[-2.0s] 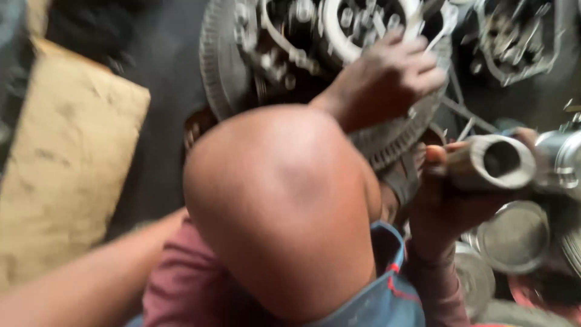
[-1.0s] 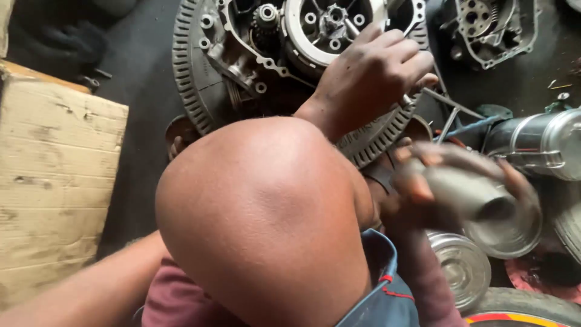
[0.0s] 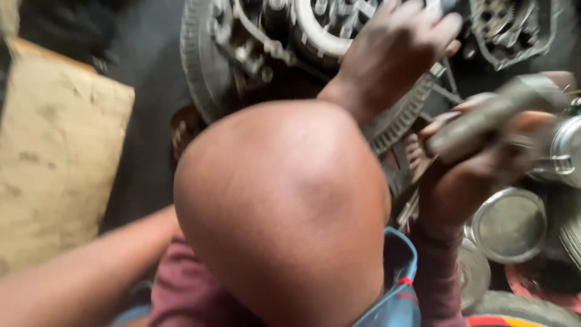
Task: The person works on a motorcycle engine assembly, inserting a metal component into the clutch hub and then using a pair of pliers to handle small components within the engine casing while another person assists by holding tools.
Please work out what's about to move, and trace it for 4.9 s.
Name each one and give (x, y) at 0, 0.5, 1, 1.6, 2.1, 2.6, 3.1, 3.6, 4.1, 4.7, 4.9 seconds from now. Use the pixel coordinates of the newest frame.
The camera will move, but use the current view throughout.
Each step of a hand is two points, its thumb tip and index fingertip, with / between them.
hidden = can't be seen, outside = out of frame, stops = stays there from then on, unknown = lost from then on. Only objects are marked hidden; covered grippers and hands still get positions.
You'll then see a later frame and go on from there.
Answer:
hollow steel cylinder: (490, 118) (493, 113) (446, 192) (365, 144) (348, 130) (462, 195) (458, 259) (439, 196) (480, 208) (455, 221) (405, 127)
thin steel punch: (391, 46) (395, 36) (362, 68) (352, 46) (349, 43) (360, 63) (363, 65) (365, 63) (368, 61) (372, 57) (368, 46)
left hand: (446, 41)/(439, 35) (458, 33)/(435, 34) (427, 80)/(398, 76) (420, 87)/(403, 71) (411, 86)/(399, 75) (415, 83)/(397, 75) (418, 78)/(398, 72) (424, 79)/(406, 67) (431, 93)/(406, 81) (431, 86)/(409, 74) (434, 87)/(405, 78)
right hand: (506, 137)/(523, 97) (519, 121)/(528, 81) (416, 202)/(481, 144) (339, 159)/(384, 112) (325, 137)/(368, 95) (353, 157)/(413, 120) (341, 127)/(393, 89) (397, 181)/(487, 144) (408, 186)/(473, 163) (389, 155)/(453, 133) (369, 125)/(425, 103)

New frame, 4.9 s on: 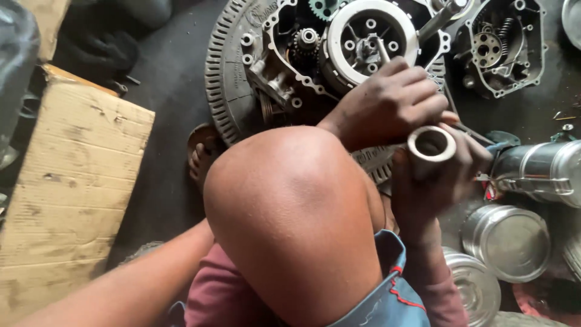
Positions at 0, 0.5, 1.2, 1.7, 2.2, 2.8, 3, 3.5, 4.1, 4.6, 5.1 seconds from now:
hollow steel cylinder: (428, 153) (509, 240) (439, 142) (469, 184) (481, 248) (420, 196) (429, 238) (381, 157) (392, 157) (382, 147) (403, 163)
thin steel punch: (394, 77) (394, 84) (396, 80) (387, 90) (382, 99) (379, 97) (380, 95) (377, 90) (381, 89) (372, 87) (379, 92)
left hand: (452, 119)/(426, 108) (456, 121)/(429, 108) (443, 115)/(431, 106) (446, 130)/(422, 118) (444, 117)/(421, 110) (435, 126)/(417, 115) (432, 119)/(417, 111) (439, 120)/(423, 110) (438, 124)/(429, 109) (434, 107)/(422, 98) (444, 117)/(422, 110)
right hand: (396, 148)/(447, 133) (455, 219)/(520, 196) (412, 143)/(475, 121) (438, 191)/(501, 161) (431, 242)/(550, 212) (385, 186)/(446, 159) (363, 188)/(415, 146) (356, 169)/(397, 120) (371, 168)/(410, 120) (365, 157)/(399, 102) (379, 165)/(418, 127)

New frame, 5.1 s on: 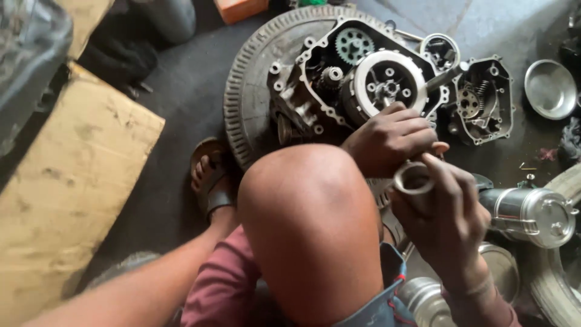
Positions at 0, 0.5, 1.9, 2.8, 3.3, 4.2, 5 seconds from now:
hollow steel cylinder: (415, 185) (485, 234) (481, 224) (462, 215) (445, 215) (360, 216) (377, 216)
thin steel punch: (392, 127) (434, 133) (435, 128) (395, 129) (390, 126) (385, 128) (384, 123)
left hand: (446, 151)/(427, 144) (490, 165)/(464, 150) (484, 149)/(460, 145) (436, 151)/(411, 141) (433, 151)/(407, 143) (422, 134)/(396, 135) (420, 139)/(392, 135)
right hand: (392, 187)/(431, 157) (454, 234)/(501, 222) (525, 210)/(477, 174) (448, 210)/(479, 172) (389, 216)/(462, 168) (365, 194)/(358, 167) (364, 227)/(391, 181)

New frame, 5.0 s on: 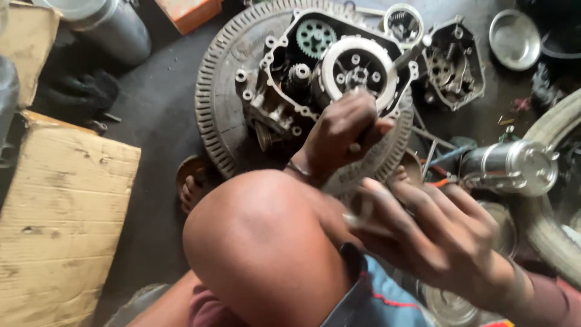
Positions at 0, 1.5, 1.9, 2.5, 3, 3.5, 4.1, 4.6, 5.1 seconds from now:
hollow steel cylinder: (368, 213) (461, 214) (442, 222) (440, 210) (402, 212) (404, 204) (397, 203) (387, 238) (385, 257)
thin steel punch: (357, 118) (380, 112) (364, 111) (372, 110) (372, 110) (363, 118) (368, 120) (361, 124) (361, 124)
left hand: (394, 127)/(367, 127) (428, 144)/(395, 136) (401, 132)/(372, 135) (409, 139)/(375, 138) (414, 121)/(382, 124) (405, 153)/(371, 144) (400, 156)/(374, 146) (401, 154)/(380, 144) (399, 151)/(382, 141)
right hand: (358, 225)/(374, 178) (437, 227)/(461, 189) (412, 234)/(434, 186) (415, 220)/(449, 180) (373, 212)/(426, 175) (375, 214)/(421, 170) (369, 217)/(410, 170) (359, 247)/(403, 207) (371, 245)/(370, 256)

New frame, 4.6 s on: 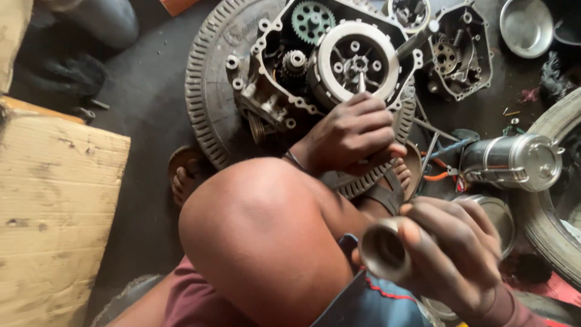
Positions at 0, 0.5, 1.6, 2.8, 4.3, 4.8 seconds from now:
hollow steel cylinder: (389, 249) (386, 267) (357, 196) (348, 182) (424, 204) (391, 204)
thin steel punch: (362, 118) (363, 117) (366, 119) (360, 111) (363, 122) (320, 166)
left hand: (406, 152)/(383, 140) (403, 148)/(385, 137) (402, 127)/(388, 128) (396, 121)/(380, 127) (435, 139)/(409, 137) (402, 201)/(395, 191)
right hand: (359, 254)/(408, 218) (371, 252)/(371, 269) (352, 204)/(373, 171) (346, 187)/(359, 146) (403, 207)/(434, 184) (405, 191)/(410, 188)

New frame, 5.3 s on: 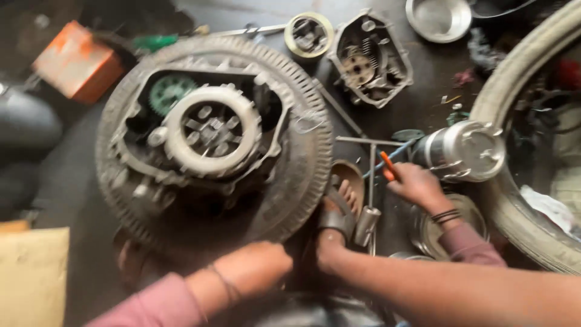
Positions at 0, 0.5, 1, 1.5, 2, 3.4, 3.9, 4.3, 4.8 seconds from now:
thin steel punch: (221, 267) (210, 298) stops
orange-handled pliers: (390, 169) (291, 146) (41, 148) (88, 140) (87, 157) (93, 153) (108, 143) (95, 164) (110, 146)
left hand: (281, 280)/(273, 276) (191, 248)/(180, 227) (133, 101)/(151, 88) (163, 106)/(174, 91) (169, 119)/(173, 106) (178, 115)/(172, 113) (181, 107)/(159, 102) (186, 123)/(181, 116) (191, 110)/(178, 95)
right hand: (390, 185)/(393, 174) (354, 152)/(344, 138) (134, 117)/(112, 61) (113, 24)/(121, 67) (130, 32)/(169, 94) (127, 40)/(200, 102) (140, 33)/(204, 89) (127, 67)/(191, 120) (179, 124)/(176, 88)

